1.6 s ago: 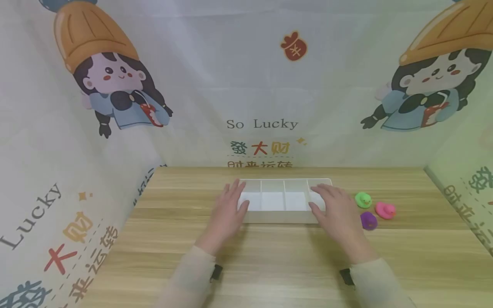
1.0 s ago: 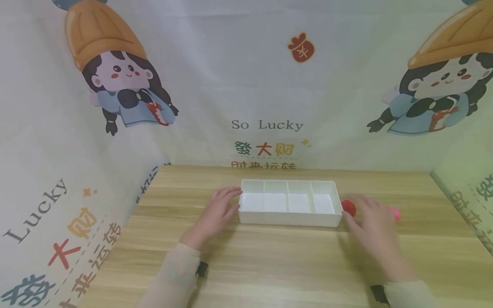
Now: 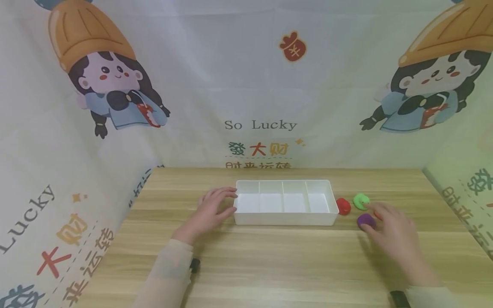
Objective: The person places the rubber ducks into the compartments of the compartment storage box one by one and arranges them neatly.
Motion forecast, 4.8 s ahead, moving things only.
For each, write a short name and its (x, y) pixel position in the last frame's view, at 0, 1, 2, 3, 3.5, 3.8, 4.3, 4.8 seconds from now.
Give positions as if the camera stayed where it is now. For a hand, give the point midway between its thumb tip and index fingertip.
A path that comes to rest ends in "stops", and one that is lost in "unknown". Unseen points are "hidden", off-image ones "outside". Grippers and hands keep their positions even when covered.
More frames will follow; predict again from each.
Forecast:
purple rubber duck: (366, 222) (366, 223) (367, 221) (352, 204) (338, 196) (325, 196) (310, 195) (295, 196)
right hand: (349, 211) (352, 220) (351, 216) (337, 202) (325, 194) (313, 194) (299, 192) (285, 194)

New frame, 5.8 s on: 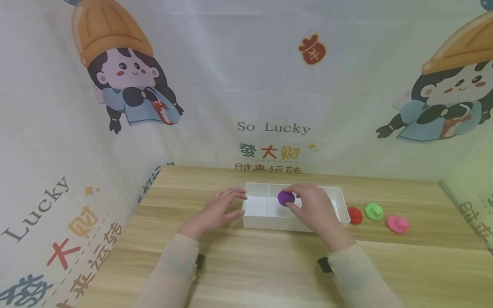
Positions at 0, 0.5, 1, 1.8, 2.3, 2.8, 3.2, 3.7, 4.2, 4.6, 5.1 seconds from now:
purple rubber duck: (286, 198) (274, 196) (264, 196) (257, 200) (256, 202) stops
right hand: (276, 195) (265, 193) (255, 194) (249, 197) (247, 199) (247, 200) (248, 200) (248, 202) (245, 199) (247, 197) (257, 198)

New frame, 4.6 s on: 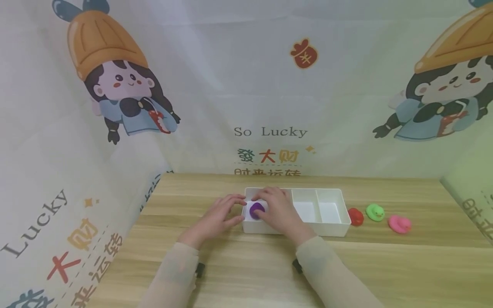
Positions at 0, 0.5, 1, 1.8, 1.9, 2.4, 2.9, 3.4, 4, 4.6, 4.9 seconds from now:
right hand: (247, 202) (256, 203) (270, 201) (288, 202) (290, 201) (299, 200) (309, 199) (320, 199) (334, 198) (341, 204) (342, 210)

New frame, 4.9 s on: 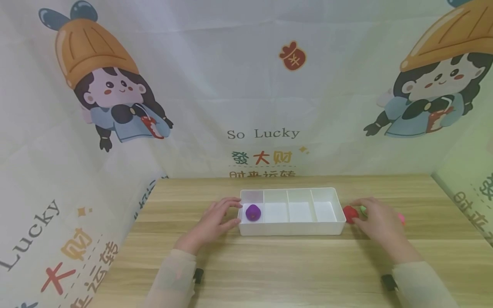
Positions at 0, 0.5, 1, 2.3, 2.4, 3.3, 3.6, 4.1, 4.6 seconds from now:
red rubber duck: (350, 214) (350, 214) (351, 214) (347, 201) (347, 200) (340, 198) (334, 198) (321, 201) (304, 201)
right hand: (338, 208) (337, 210) (336, 210) (333, 196) (333, 195) (326, 194) (321, 194) (309, 198) (293, 199)

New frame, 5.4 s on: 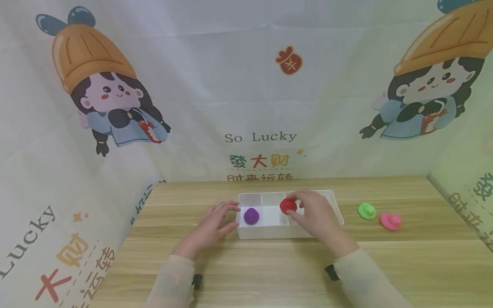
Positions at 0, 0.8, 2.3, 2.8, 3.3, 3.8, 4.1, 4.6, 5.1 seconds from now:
red rubber duck: (288, 206) (278, 207) (274, 215) stops
right hand: (278, 203) (269, 204) (265, 212) (264, 210) (265, 204) (274, 204) (280, 207) (289, 207) (297, 204)

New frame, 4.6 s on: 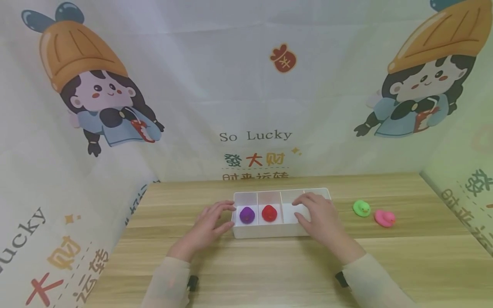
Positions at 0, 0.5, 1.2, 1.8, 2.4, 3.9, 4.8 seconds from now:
right hand: (285, 205) (293, 202) (311, 197) (335, 195) (350, 199) (370, 212) (366, 208)

